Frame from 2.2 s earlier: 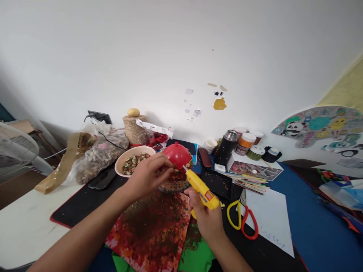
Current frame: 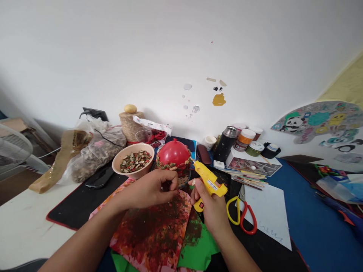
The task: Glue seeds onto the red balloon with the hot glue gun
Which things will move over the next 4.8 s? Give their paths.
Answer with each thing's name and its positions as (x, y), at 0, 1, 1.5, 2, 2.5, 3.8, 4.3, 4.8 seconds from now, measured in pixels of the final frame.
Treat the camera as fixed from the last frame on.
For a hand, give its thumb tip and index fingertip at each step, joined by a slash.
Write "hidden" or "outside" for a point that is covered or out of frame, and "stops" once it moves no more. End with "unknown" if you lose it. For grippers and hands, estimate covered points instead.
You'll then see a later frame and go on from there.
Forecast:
small brown seed: hidden hidden hidden hidden hidden (189, 187) (184, 177) (181, 168)
left hand: (178, 193)/(168, 193) (183, 193)/(179, 199) (184, 183)/(173, 192) (186, 182)/(168, 190) (189, 188)/(182, 193) (193, 186)/(187, 187) (196, 189)/(194, 189) (181, 170)/(182, 165)
right hand: (195, 179)/(189, 184) (195, 179)/(190, 186) (194, 179)/(195, 199) (193, 180)/(194, 199) (193, 180)/(195, 198) (193, 179)/(193, 198) (192, 180)/(192, 194) (203, 178)/(189, 187)

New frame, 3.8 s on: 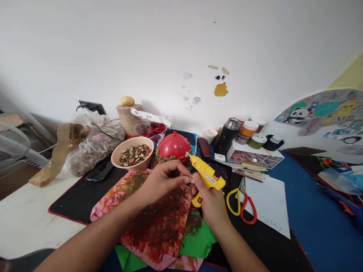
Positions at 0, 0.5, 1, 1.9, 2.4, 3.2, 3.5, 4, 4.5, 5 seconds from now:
small brown seed: (189, 180) (185, 170) (181, 161) (178, 158) stops
left hand: (194, 179)/(188, 180) (197, 182)/(195, 182) (182, 163)/(182, 158) (179, 160)/(176, 156) stops
right hand: (194, 173)/(194, 190) (193, 173)/(193, 187) (204, 171)/(190, 180) (203, 174)/(187, 182) (196, 178)/(184, 190) (194, 178)/(187, 194) (194, 178)/(187, 195) stops

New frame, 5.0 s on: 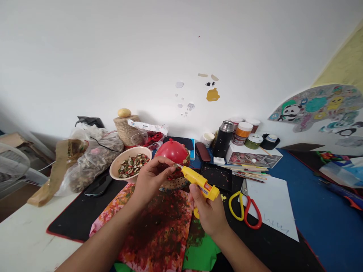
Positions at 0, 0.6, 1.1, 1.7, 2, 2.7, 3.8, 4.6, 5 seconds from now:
small brown seed: (175, 165) (175, 165) (175, 165) (175, 164) (175, 164) (174, 165) (174, 164) (154, 154) (156, 161)
left hand: (177, 168)/(172, 165) (177, 168)/(173, 163) (177, 167)/(174, 164) (176, 167)/(172, 163) (176, 166)/(172, 163) (176, 166)/(173, 162) (175, 166)/(172, 163) (153, 155)/(153, 153) (157, 160)/(158, 161)

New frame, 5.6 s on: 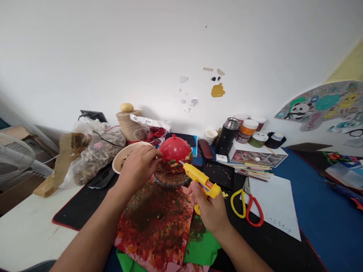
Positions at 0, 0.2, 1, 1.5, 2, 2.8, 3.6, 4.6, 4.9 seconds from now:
yellow hot glue gun: (202, 181) (201, 181) (198, 182) (196, 184) (195, 184) (200, 182) (197, 184) (212, 174) (215, 173)
small brown seed: (159, 216) (159, 216) (159, 216) (159, 216) (159, 216) (159, 216) hidden (177, 157) (189, 179)
left hand: (159, 156)/(161, 158) (161, 158)/(163, 159) (162, 157)/(164, 158) (162, 157)/(164, 157) (163, 158)/(165, 160) (164, 194)/(157, 198) (161, 214)/(164, 217) (176, 157)/(175, 154) (188, 178)/(188, 176)
right hand: (192, 181)/(187, 195) (190, 182)/(185, 194) (188, 183)/(184, 196) (185, 184)/(184, 200) (184, 185)/(183, 200) (188, 185)/(184, 195) (185, 186)/(183, 197) (206, 175)/(192, 182) (213, 173)/(192, 175)

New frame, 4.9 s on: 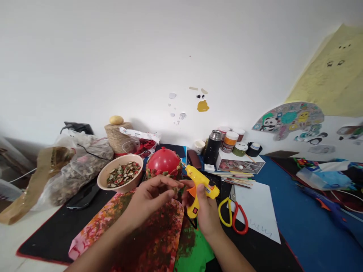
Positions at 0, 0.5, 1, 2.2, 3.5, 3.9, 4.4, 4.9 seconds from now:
yellow hot glue gun: (201, 183) (204, 182) (211, 180) (190, 193) stops
small brown seed: (176, 190) hidden hidden (165, 175) stops
left hand: (176, 189)/(176, 187) (182, 201)/(184, 198) (184, 222)/(188, 220) (165, 177)/(164, 173) (166, 178)/(165, 174) (166, 178)/(165, 174) (164, 178)/(163, 174) (164, 177)/(161, 173)
right hand: (199, 183)/(181, 186) (203, 181)/(183, 182) (211, 179)/(189, 178) (181, 194)/(173, 207) (179, 195)/(174, 210) stops

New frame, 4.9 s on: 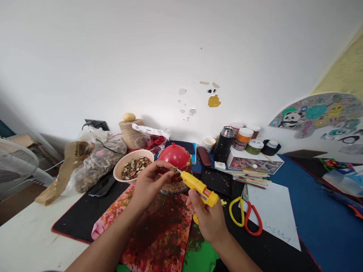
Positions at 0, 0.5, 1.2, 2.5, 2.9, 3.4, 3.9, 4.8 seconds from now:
yellow hot glue gun: (200, 189) (199, 190) (196, 191) (200, 188) (198, 189) (195, 191) (192, 193) (190, 195)
small brown seed: (174, 171) (174, 170) (174, 170) (158, 162) (161, 164) stops
left hand: (174, 172)/(171, 168) (174, 172)/(171, 168) (173, 172)/(170, 168) (156, 163)/(158, 161) (159, 164)/(161, 164) stops
right hand: (189, 190)/(186, 205) (188, 190)/(186, 206) (186, 191)/(186, 209) (190, 191)/(185, 203) (187, 192)/(183, 202) (184, 194)/(184, 205) (182, 195)/(184, 210) (180, 197)/(182, 209)

